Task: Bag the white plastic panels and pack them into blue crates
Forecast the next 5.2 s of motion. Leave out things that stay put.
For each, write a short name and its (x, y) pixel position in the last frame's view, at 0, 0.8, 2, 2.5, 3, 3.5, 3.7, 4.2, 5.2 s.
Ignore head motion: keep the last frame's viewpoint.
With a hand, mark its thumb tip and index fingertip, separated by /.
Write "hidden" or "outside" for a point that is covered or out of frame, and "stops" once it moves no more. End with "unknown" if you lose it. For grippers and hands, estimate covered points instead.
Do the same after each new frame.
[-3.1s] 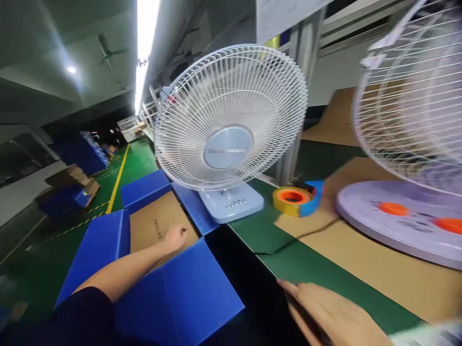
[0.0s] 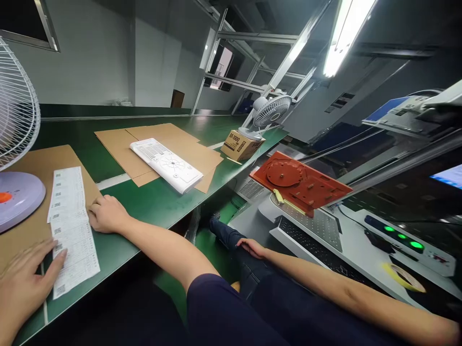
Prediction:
right hand: (86, 216)/(90, 213) (91, 214)/(91, 215) (90, 215)/(90, 215) (90, 216)/(82, 207) (90, 217)/(84, 209) (89, 218)/(84, 213) (89, 217)/(85, 213) (90, 216)/(86, 213) (190, 179)/(191, 174)

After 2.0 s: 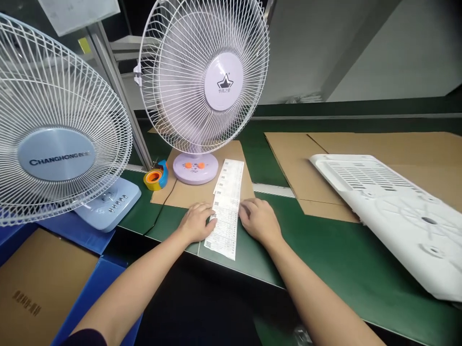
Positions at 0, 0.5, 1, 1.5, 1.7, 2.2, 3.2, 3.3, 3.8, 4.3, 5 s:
white plastic panel: (401, 211) (401, 211) (401, 211) (401, 211) (401, 211) (401, 211) (408, 216) (412, 219) (405, 194) (388, 208) (388, 233)
left hand: (215, 220)/(217, 215) (214, 217)/(216, 210) (214, 219)/(216, 213) (214, 218)/(216, 213) (214, 218)/(216, 213) (213, 217)/(215, 213) (213, 214)/(213, 214) (213, 214)/(213, 215) (212, 212)/(212, 214) (212, 209)/(213, 211) (307, 237)/(309, 235)
right hand: (241, 206)/(239, 206) (241, 207)/(237, 195) (241, 207)/(237, 197) (239, 207)/(235, 201) (239, 207)/(236, 201) (241, 207)/(237, 201) outside outside outside (454, 266)/(456, 240) (423, 283)/(415, 264)

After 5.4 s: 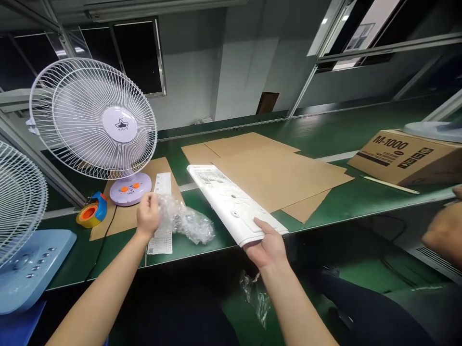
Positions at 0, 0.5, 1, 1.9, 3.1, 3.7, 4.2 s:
white plastic panel: (231, 202) (224, 206) (206, 207) (206, 207) (206, 207) (206, 207) (225, 206)
clear plastic bag: (184, 219) (168, 237) (163, 249) (181, 255) (165, 221) (168, 216) (170, 213)
left hand: (156, 194)/(157, 200) (130, 208)/(135, 212) (129, 216)/(131, 223) (133, 283)/(137, 261) (139, 255)/(136, 250) (158, 254)/(163, 236) (161, 241)/(163, 241)
right hand: (250, 218)/(251, 208) (249, 237)/(253, 231) (192, 253)/(202, 232) unknown

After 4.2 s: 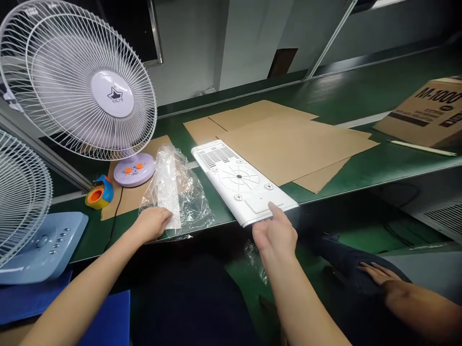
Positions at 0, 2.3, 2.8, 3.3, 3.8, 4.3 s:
white plastic panel: (240, 179) (223, 240) (234, 228) (237, 202) (240, 177) (174, 150)
clear plastic bag: (177, 192) (184, 177) (215, 183) (240, 212) (238, 191) (195, 167)
left hand: (170, 218)/(172, 219) (201, 189)/(202, 191) (220, 206)/(221, 206) (247, 301)/(264, 295) (211, 209)/(221, 173) (199, 228)/(193, 194)

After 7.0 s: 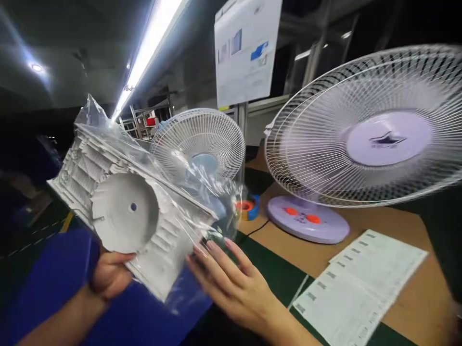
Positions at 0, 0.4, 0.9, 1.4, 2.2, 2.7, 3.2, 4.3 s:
white plastic panel: (128, 207) (80, 219) (103, 215) (118, 213) (126, 236) (129, 230) (131, 226) (129, 224)
clear plastic bag: (144, 200) (91, 218) (106, 216) (115, 214) (123, 233) (125, 229) (127, 225) (125, 223)
left hand: (133, 248)/(145, 226) (97, 248)/(99, 231) unknown
right hand: (206, 274)/(186, 261) (209, 292)/(192, 275) (226, 294)/(207, 280) (244, 293)/(233, 282) (239, 286)/(232, 278) (239, 284)/(233, 276) (238, 282)/(233, 272) (236, 282)/(234, 272)

